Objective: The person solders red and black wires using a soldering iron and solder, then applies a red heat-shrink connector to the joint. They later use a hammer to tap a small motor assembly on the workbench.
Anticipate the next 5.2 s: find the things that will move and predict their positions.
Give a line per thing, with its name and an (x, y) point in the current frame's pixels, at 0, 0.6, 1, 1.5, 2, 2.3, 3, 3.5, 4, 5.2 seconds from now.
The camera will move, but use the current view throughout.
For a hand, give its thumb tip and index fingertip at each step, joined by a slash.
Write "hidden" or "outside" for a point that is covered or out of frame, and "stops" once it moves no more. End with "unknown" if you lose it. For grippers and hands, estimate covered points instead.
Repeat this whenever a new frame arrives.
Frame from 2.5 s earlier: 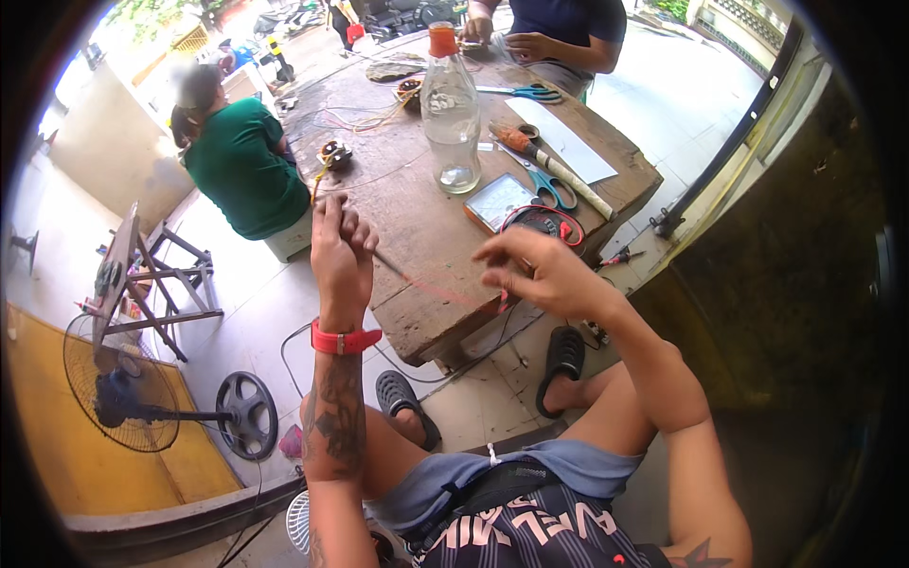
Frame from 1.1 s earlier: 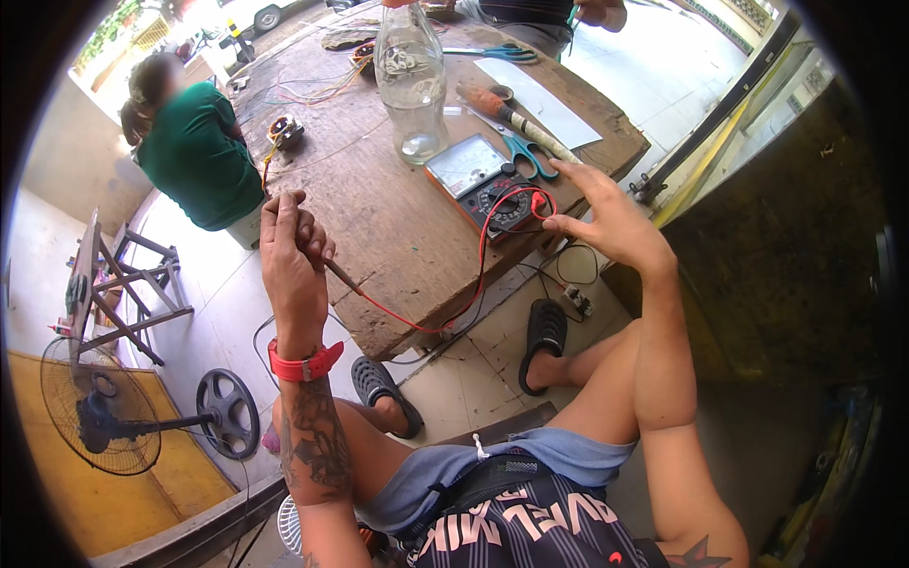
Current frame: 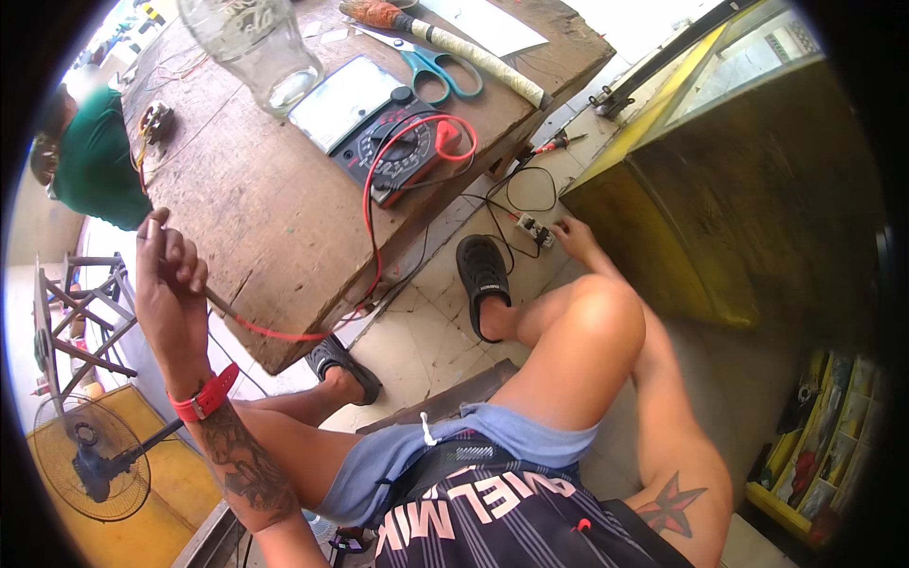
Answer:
red and black soldering iron: (555, 143) hidden hidden hidden hidden (586, 122) (696, 149) (718, 149) (727, 164) (721, 100)
red multimeter probe with lead: (210, 295) (231, 289) (241, 291) (245, 289) (252, 288) (268, 282) (222, 181) (254, 198) (246, 227) (246, 227)
left hand: (150, 228)/(171, 209) (193, 229)/(208, 218) (203, 228)/(216, 218) (212, 223)/(224, 216) (221, 215)/(232, 209) (234, 192)/(247, 188) (187, 146)/(187, 148) (234, 143)/(209, 134) (230, 205)/(204, 179) (140, 87)/(126, 90)
right hand: (553, 235)/(558, 233) (553, 168)/(557, 168) (550, 162)/(554, 161) (551, 164)/(556, 160) (563, 146)/(567, 137) (575, 129)/(575, 117) (708, 157)/(693, 134) (732, 172)/(714, 136) (736, 180)/(723, 157) (724, 158)/(751, 152)

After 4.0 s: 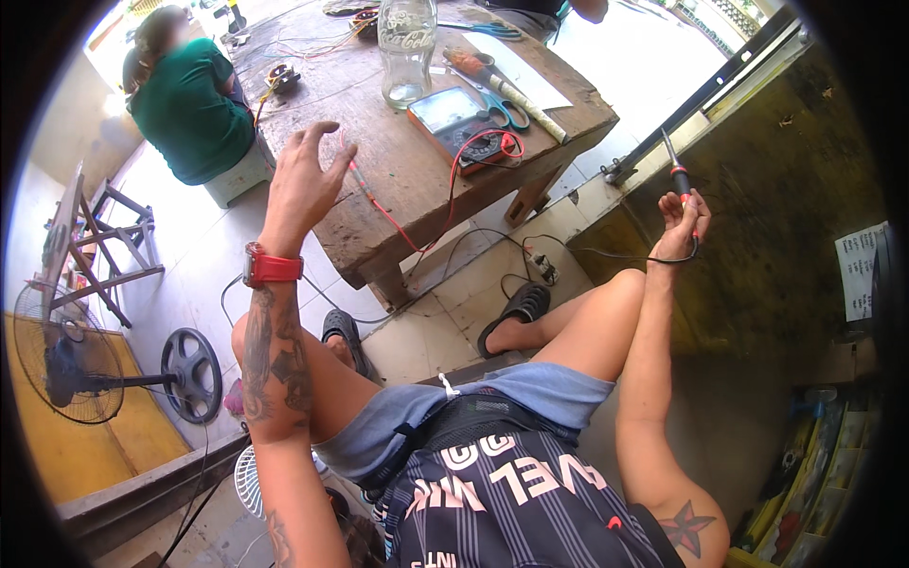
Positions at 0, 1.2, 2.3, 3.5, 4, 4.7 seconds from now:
red and black soldering iron: (679, 176) (698, 162) (692, 153) (695, 129) (644, 126) (638, 134)
left hand: (352, 147)/(332, 126) (246, 56)/(231, 54) (201, 30)/(198, 33) (326, 175)/(315, 167) (320, 143)/(314, 140) (332, 124)/(321, 109)
right hand: (697, 203)/(689, 191) (681, 178)/(703, 175) (682, 173)/(701, 168) (696, 155)/(701, 132) (666, 147)/(653, 127) (657, 157)/(648, 137)

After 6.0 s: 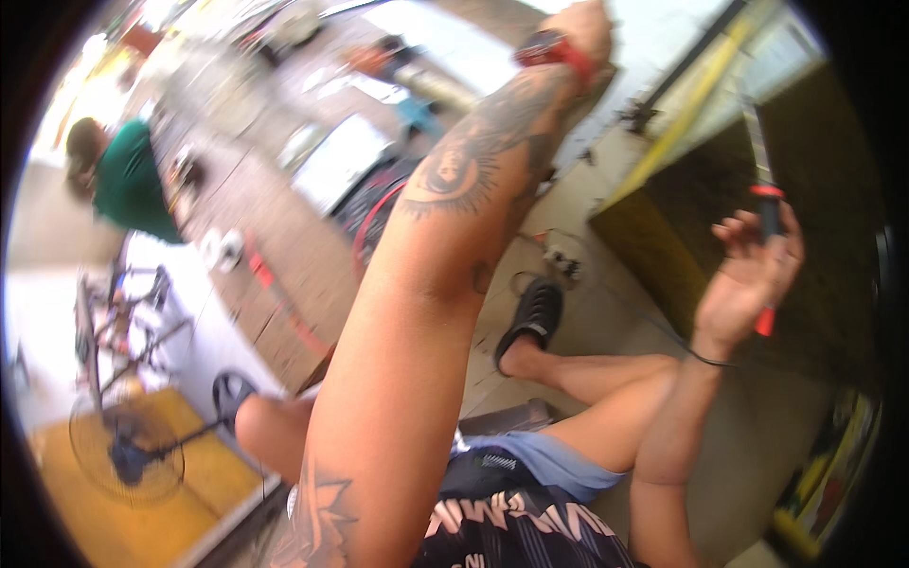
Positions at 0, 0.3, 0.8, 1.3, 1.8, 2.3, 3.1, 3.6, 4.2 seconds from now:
red and black soldering iron: (767, 203) (773, 197) (673, 234) (323, 307) (307, 276) (309, 276) (293, 281) (325, 289) (333, 273)
small red and metal probe tip: hidden hidden (280, 330) (267, 327) (272, 319) (266, 322) (258, 327) stops
left hand: (607, 54)/(604, 55) (312, 269)/(312, 247) (280, 351)/(264, 322) (265, 335)/(259, 323) (271, 326)/(265, 316) (278, 327)/(267, 312) (250, 328)/(242, 314) (267, 248)/(256, 254) (256, 209)/(250, 205)
right hand: (783, 244)/(778, 205) (788, 242)/(775, 192) (690, 339)/(694, 210) (334, 347)/(307, 345) (318, 321)/(300, 307) (321, 319)/(298, 307) (310, 324)/(291, 310) (336, 334)/(336, 258) (341, 327)/(351, 242)

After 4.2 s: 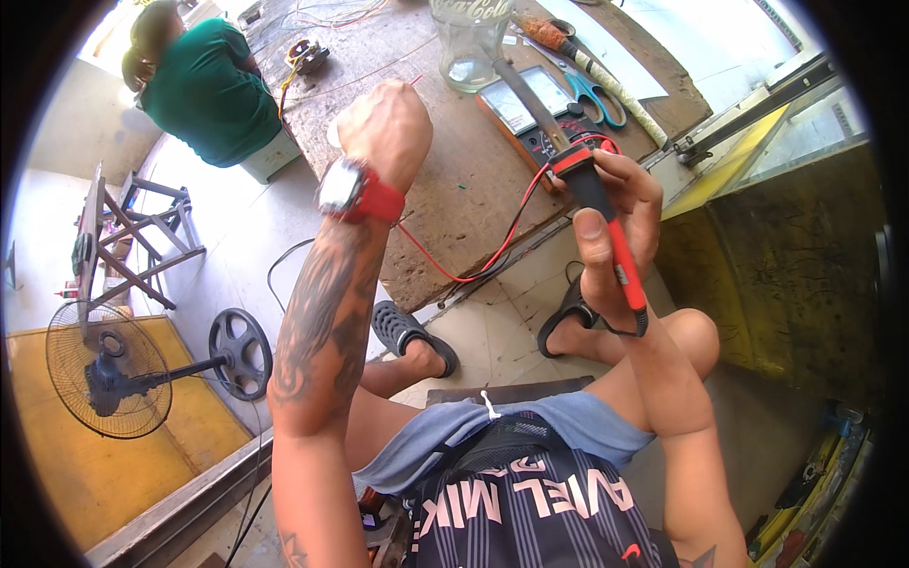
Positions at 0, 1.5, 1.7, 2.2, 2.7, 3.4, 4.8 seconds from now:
red and black soldering iron: (577, 169) (567, 257) (565, 257) (560, 260) (557, 259) (557, 258) (470, 245)
red multimeter probe with lead: hidden (449, 235) (449, 234) (450, 233) (451, 230) (449, 230) (317, 243)
left hand: (404, 110)/(389, 107) (457, 223)/(444, 194) (457, 223)/(445, 187) (457, 223)/(446, 191) (459, 223)/(445, 192) (456, 221)/(444, 197) (342, 223)/(334, 229)
right hand: (570, 217)/(597, 151) (580, 290)/(579, 252) (579, 293)/(577, 253) (574, 298)/(570, 258) (570, 297)/(566, 258) (571, 296)/(568, 256) (487, 275)/(488, 228)

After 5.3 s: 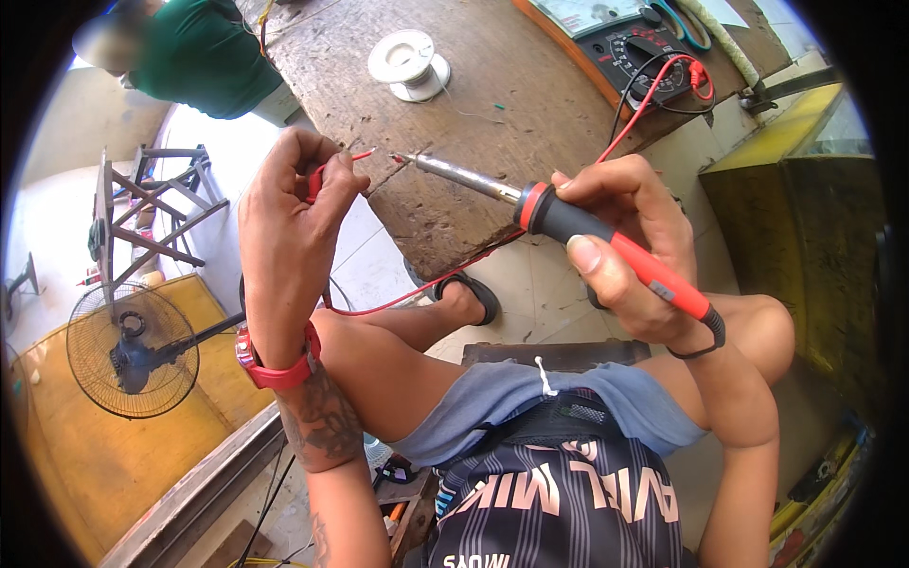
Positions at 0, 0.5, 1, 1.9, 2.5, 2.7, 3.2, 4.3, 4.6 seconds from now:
red and black soldering iron: (543, 212) (539, 210) (541, 211) (545, 220) (538, 213) (537, 214) (537, 216) stops
red multimeter probe with lead: (314, 187) (324, 187) (327, 188) (335, 195) (332, 185) (332, 185) (335, 188) (338, 193) (335, 197)
left hand: (348, 157)/(334, 165) (354, 164)/(340, 166) (356, 168)/(344, 170) (364, 176)/(349, 175) (363, 165)/(345, 163) (361, 166)/(346, 162) (361, 168)/(349, 161) (367, 166)/(352, 161) (363, 173)/(349, 167)
right hand: (575, 250)/(569, 188) (578, 249)/(565, 189) (577, 246)/(567, 185) (579, 258)/(573, 194) (575, 254)/(567, 191) (573, 256)/(564, 194) (570, 261)/(561, 191) (568, 273)/(553, 205) (570, 272)/(558, 205)

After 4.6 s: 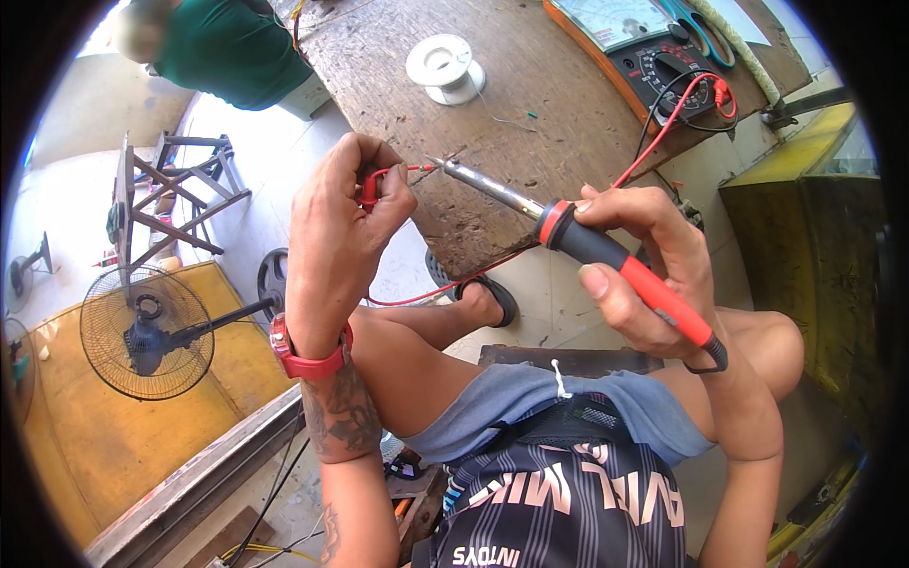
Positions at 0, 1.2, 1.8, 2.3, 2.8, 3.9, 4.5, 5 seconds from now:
red and black soldering iron: (562, 229) (537, 209) (563, 200) (586, 200) (548, 253) (534, 269) (523, 277) (523, 278)
red multimeter probe with lead: (368, 193) (388, 230) (398, 234) (386, 233) (408, 237) stops
left hand: (397, 172)/(382, 165) (405, 200)/(394, 197) (409, 195)/(401, 183) (387, 185)/(380, 179) (407, 193)/(396, 186) stops
right hand: (593, 279)/(585, 214) (551, 276)/(559, 191) (582, 255)/(591, 186) (597, 256)/(611, 186) (564, 301)/(560, 246) (549, 317)/(535, 276) (544, 320)/(521, 287) (546, 320)/(520, 289)

